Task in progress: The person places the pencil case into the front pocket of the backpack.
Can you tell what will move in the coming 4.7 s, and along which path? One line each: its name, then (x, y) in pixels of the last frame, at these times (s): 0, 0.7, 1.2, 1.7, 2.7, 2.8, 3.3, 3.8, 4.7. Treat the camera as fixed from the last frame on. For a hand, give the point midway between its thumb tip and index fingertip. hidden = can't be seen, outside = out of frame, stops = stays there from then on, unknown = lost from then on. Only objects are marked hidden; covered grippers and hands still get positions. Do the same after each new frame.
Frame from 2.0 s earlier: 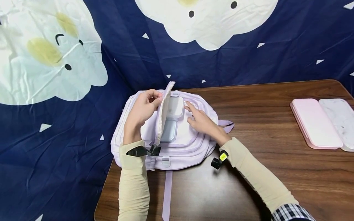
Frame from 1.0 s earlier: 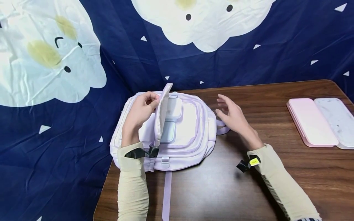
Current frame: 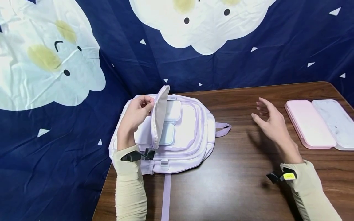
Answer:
pink pencil case: (310, 123) (310, 123) (310, 123) (310, 123) (308, 124) (309, 124) (308, 124) (312, 121) (308, 113)
right hand: (252, 106) (274, 112) (296, 116) (310, 125) (312, 137) (312, 137) (309, 139) (316, 133) (316, 125)

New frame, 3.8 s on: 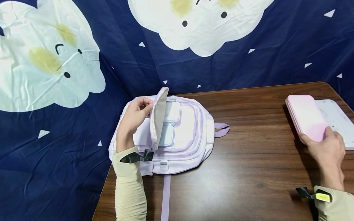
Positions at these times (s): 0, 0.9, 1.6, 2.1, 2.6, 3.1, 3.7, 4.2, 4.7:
pink pencil case: (309, 120) (304, 112) (295, 106) (283, 102) (268, 102) (242, 112) (208, 128) (193, 135) (186, 134)
right hand: (313, 132) (313, 124) (307, 117) (295, 112) (280, 112) (254, 121) (220, 134) (202, 138) (196, 135)

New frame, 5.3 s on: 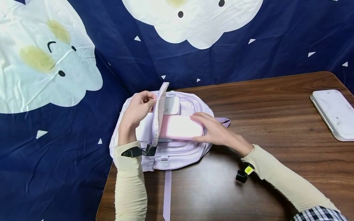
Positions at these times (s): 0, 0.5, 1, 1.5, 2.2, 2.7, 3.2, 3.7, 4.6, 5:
pink pencil case: (177, 128) (172, 127) (173, 128) (171, 127) (169, 129) stops
right hand: (187, 128) (172, 128) (186, 126) (183, 131) (186, 125) (199, 118) (211, 112) (228, 106) (252, 100) (257, 102)

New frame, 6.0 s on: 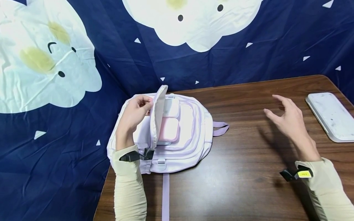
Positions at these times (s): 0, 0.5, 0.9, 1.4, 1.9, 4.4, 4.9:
white patterned pencil case: (331, 117) (331, 117) (331, 117) (331, 117) (331, 117) (336, 106) (330, 99)
right hand: (266, 102) (272, 100) (282, 98) (298, 99) (313, 101) (343, 114) (339, 105)

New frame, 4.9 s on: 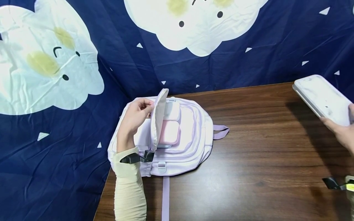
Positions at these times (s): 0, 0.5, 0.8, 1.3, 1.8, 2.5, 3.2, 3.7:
white patterned pencil case: (325, 102) (310, 94) (294, 94) (258, 100) (224, 108) (191, 118) (176, 117) (178, 118)
left hand: (149, 106) (149, 106) (148, 106) (149, 106) (150, 106) (155, 105) (162, 104) (160, 104)
right hand: (337, 108) (323, 101) (308, 100) (271, 105) (236, 113) (201, 120) (174, 118) (193, 125)

